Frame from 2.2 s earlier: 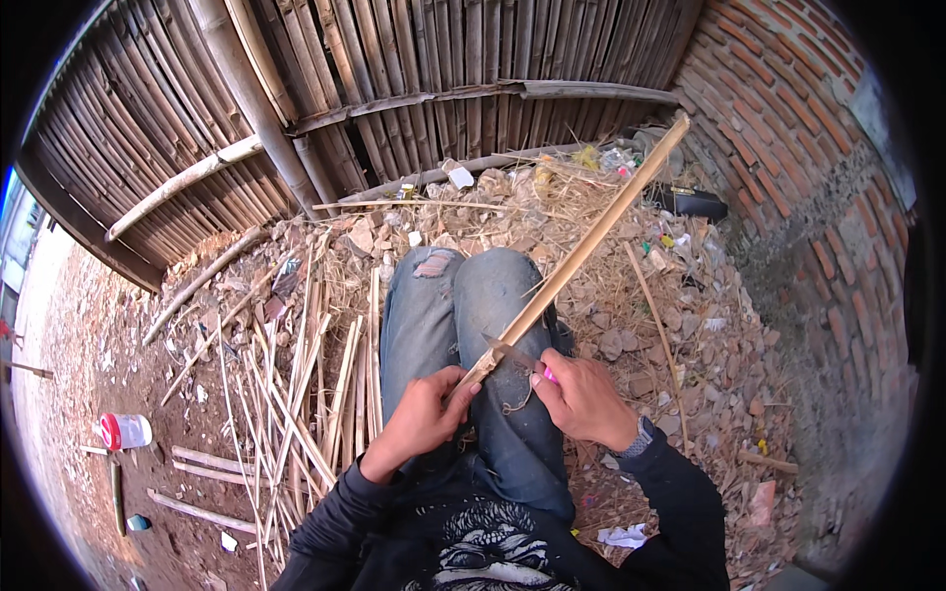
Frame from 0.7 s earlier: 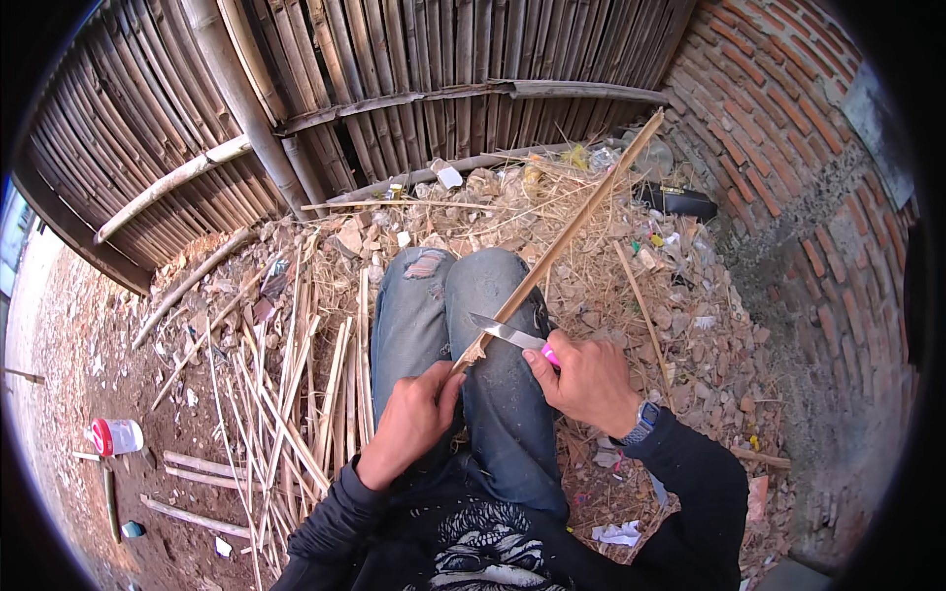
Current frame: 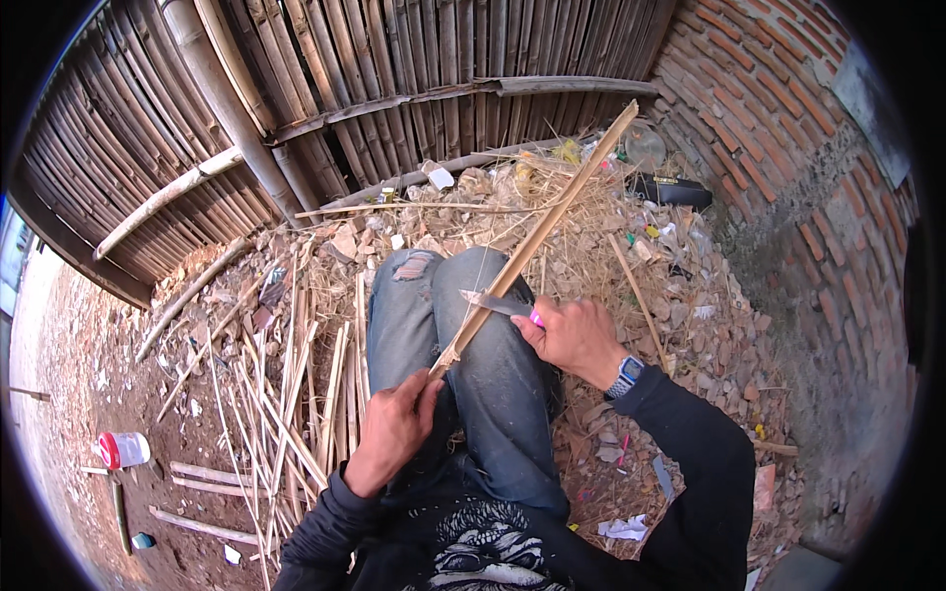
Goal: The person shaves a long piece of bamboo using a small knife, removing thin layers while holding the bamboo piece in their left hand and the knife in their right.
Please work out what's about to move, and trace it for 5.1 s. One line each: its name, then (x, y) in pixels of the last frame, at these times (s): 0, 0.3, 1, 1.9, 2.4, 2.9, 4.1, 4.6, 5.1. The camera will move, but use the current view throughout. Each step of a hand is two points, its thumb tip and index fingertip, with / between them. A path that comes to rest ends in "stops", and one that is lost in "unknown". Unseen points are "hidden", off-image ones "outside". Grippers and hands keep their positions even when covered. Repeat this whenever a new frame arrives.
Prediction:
long bamboo strip: (534, 241) (526, 275) (506, 283) (496, 285) (547, 254) (513, 296) (528, 286) (520, 260) (518, 258)
small knife with pink handle: (513, 309) (612, 204) (645, 194) (692, 172) (538, 272) (630, 176) (642, 200) (624, 222) (612, 215)
left hand: (433, 386)/(426, 385) (418, 415)/(413, 407) (366, 431)/(362, 432) (352, 431)/(348, 438) (432, 389)/(427, 395) (380, 445)/(373, 432) (380, 439)/(376, 446) (400, 431)/(399, 453) (395, 434)/(398, 459)
right hand: (517, 320)/(547, 318) (613, 207)/(632, 230) (639, 192)/(651, 215) (698, 178)/(702, 211) (544, 282)/(562, 289) (642, 180)/(641, 200) (613, 224)/(613, 229) (594, 250)/(589, 254) (619, 219)/(607, 235)

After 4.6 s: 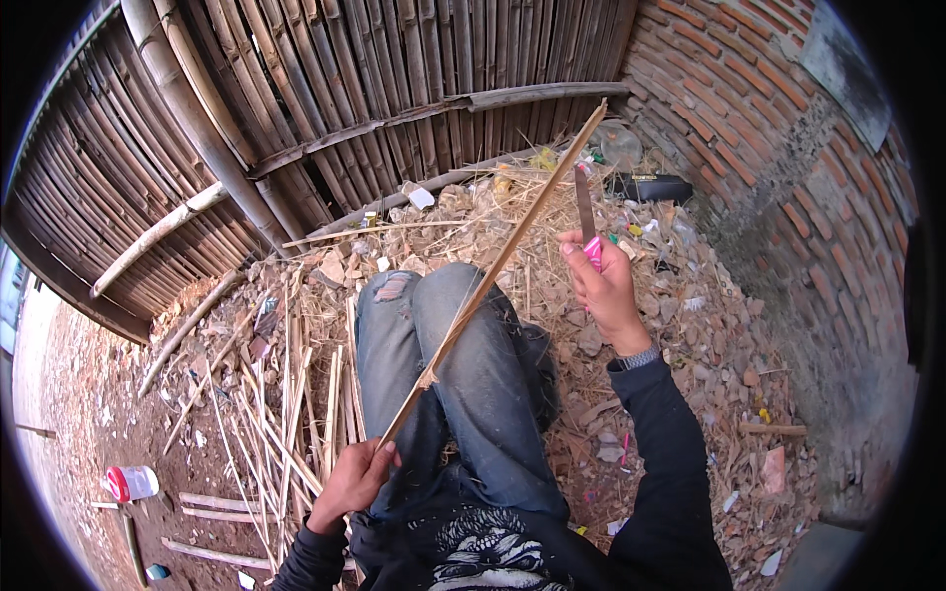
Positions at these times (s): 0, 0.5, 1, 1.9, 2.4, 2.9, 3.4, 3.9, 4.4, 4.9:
long bamboo strip: (494, 272) (492, 270) (493, 270) (501, 253) (498, 263) (512, 262) (520, 264) (512, 242) (513, 243) (498, 251)
small knife with pink handle: (588, 225) (583, 218) (560, 241) (478, 291) (505, 259) (503, 313) (461, 328) (484, 327) (675, 215) (518, 262)
left hand: (391, 446)/(393, 468) (387, 449)/(393, 474) (387, 450)/(395, 474) (406, 418)/(405, 433) (407, 419)/(399, 426) (412, 414)/(405, 421) (405, 411)/(398, 414) (417, 398)/(422, 415) (420, 399)/(430, 421) (413, 404)/(427, 433)
right hand: (561, 255)/(557, 259) (589, 221)/(580, 239) (563, 243)/(551, 259) (500, 299)/(512, 317) (520, 264)/(528, 281) (507, 304)/(516, 346) (464, 349)/(476, 339) (479, 359)/(499, 365) (669, 229)/(690, 215) (506, 295)/(535, 297)

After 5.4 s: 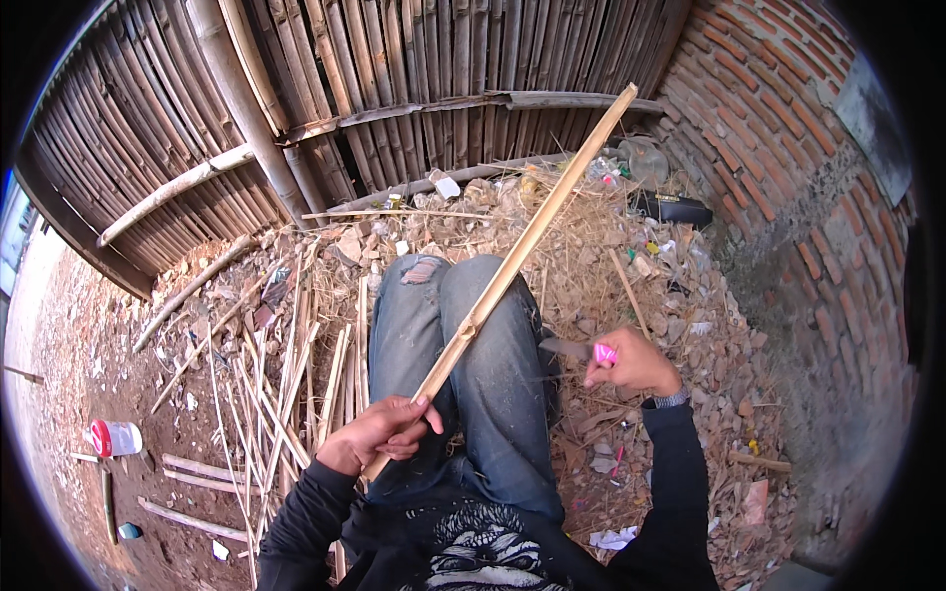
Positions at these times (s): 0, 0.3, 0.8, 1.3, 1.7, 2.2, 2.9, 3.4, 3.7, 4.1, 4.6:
long bamboo strip: (506, 272) (512, 276) (530, 268) (525, 269) (534, 256) (530, 268) (523, 275) (558, 260) (539, 276) (547, 271) (568, 267)
small knife with pink handle: (582, 350) (682, 243) (592, 174) (557, 231) (497, 315) (577, 200) (494, 306) (555, 265) (567, 225) (503, 306) (526, 332)
left hand: (423, 399)/(435, 431) (421, 406)/(438, 436) (412, 412)/(412, 439) (418, 417)/(415, 446) (436, 400)/(433, 432) (433, 400)/(430, 434) (443, 398)/(436, 432) (458, 398)/(450, 430) (456, 396)/(447, 430) (458, 395)/(448, 428) (463, 393)/(448, 420)
right hand: (594, 381)/(595, 371) (674, 233)/(670, 251) (603, 181)/(603, 204) (572, 237)/(580, 269) (520, 314)/(536, 342) (586, 208)/(591, 238) (512, 319)/(529, 349) (568, 273)/(571, 310) (578, 235)/(583, 266) (524, 311)/(537, 342) (543, 331)/(566, 354)

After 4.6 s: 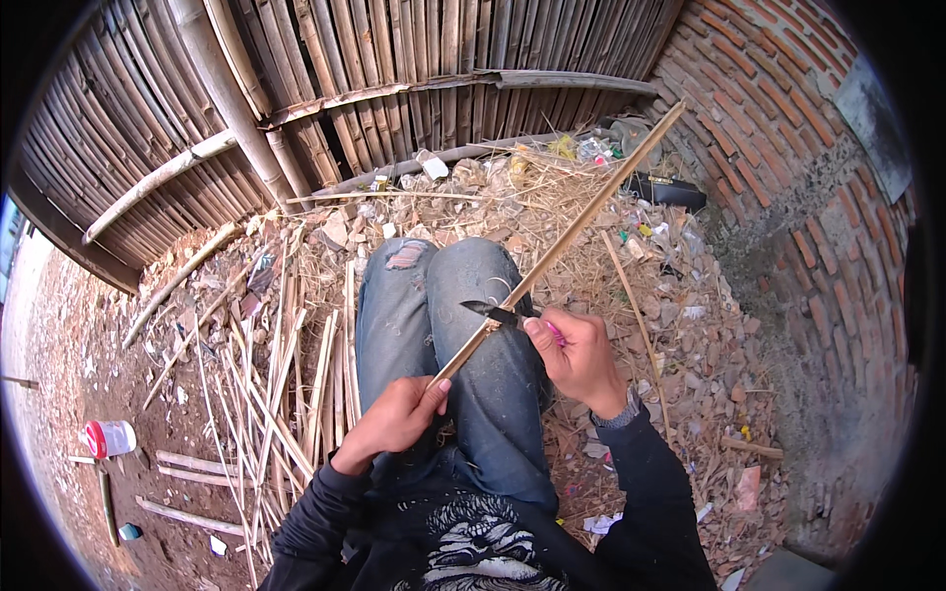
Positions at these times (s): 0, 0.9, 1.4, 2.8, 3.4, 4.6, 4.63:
long bamboo strip: (556, 250) (556, 252) (538, 257) (511, 279) (486, 293) (476, 314) (475, 315)
small knife with pink handle: (513, 319) (512, 312) (504, 306) (580, 211) (546, 222) (640, 190) (635, 191)
left hand: (449, 383)/(435, 411) (448, 385)/(434, 416) (450, 382)/(433, 398) (363, 432)/(350, 450) (338, 438)/(321, 447) (300, 448)/(296, 446) (302, 447)/(298, 446)
right hand: (531, 318)/(555, 340) (520, 320)/(543, 330) (518, 315)/(535, 318) (593, 226)/(592, 247) (564, 232)/(568, 255) (649, 199)/(642, 216) (645, 204)/(639, 221)

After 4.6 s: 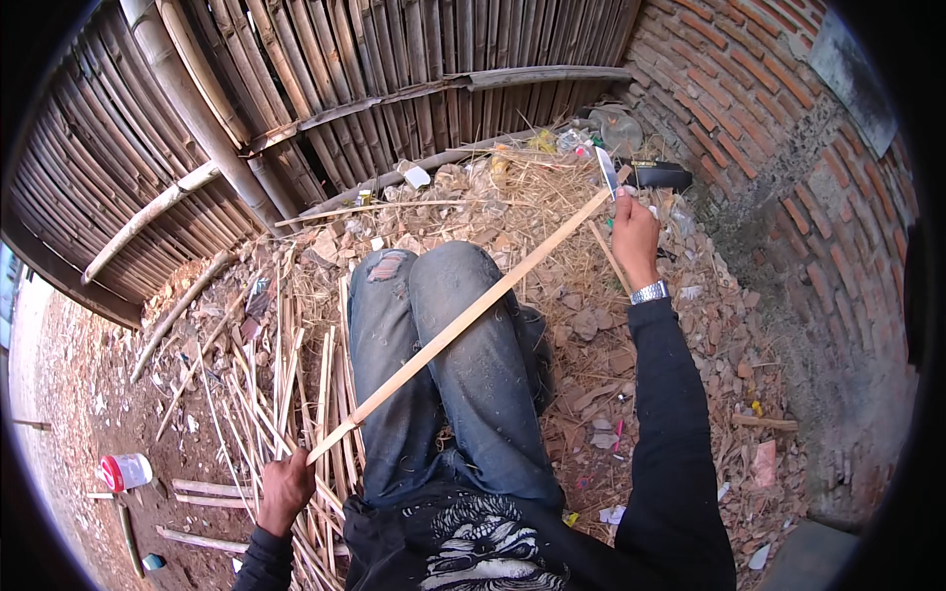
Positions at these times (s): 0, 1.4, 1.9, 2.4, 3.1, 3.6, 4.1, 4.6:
long bamboo strip: (466, 318) (525, 249) (525, 239) (501, 279) (493, 297) (474, 309) (440, 335) (452, 326)
small knife with pink handle: (610, 177) (511, 285) (437, 393) (562, 240) (554, 241) (540, 270) (668, 202) (615, 193)
left hand: (308, 461)/(304, 460) (399, 396)/(389, 394) (405, 393)/(393, 400) (368, 441)/(366, 463) (353, 454)/(352, 483) (320, 465)/(313, 484) (278, 473)/(272, 486) (302, 473)/(293, 470)
right hand: (621, 189)/(618, 207) (501, 303)/(508, 321) (447, 402)/(471, 398) (572, 265)/(565, 277) (554, 258)/(570, 278) (555, 266)/(574, 285) (664, 200)/(670, 231) (587, 204)/(588, 218)

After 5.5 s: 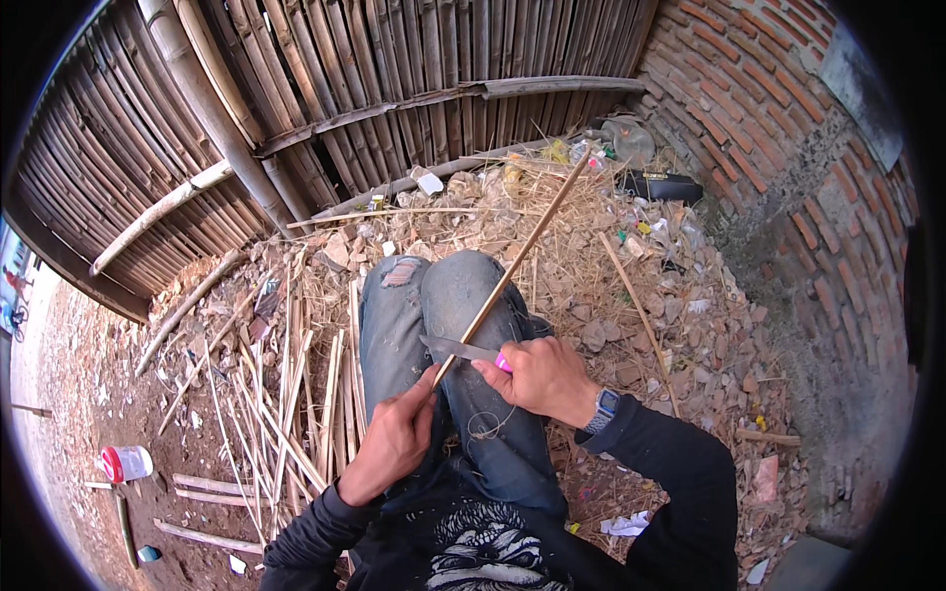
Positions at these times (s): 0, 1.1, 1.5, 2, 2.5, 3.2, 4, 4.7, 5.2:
long bamboo strip: (511, 269) (479, 319) (482, 310) (478, 318) (464, 322) (470, 311) (468, 319) (478, 312) (469, 289)
small knife with pink handle: (477, 353) (626, 203) (494, 328) (553, 240) (530, 242) (519, 224) (572, 179) (484, 336) (490, 299)
left hand: (430, 403)/(434, 368) (371, 456)/(378, 429) (396, 447)/(404, 429) (395, 448)/(408, 443) (383, 453)/(398, 440) (382, 444)/(393, 429) (361, 459)/(367, 440) (375, 459)/(383, 429) (385, 447)/(389, 414)
right hand: (484, 355)/(521, 362) (603, 216)/(618, 250) (507, 322)/(544, 335) (548, 252)/(573, 270) (546, 238)/(577, 260) (529, 234)/(560, 241) (578, 192)/(597, 210) (500, 333)/(527, 336) (491, 326)/(523, 321)

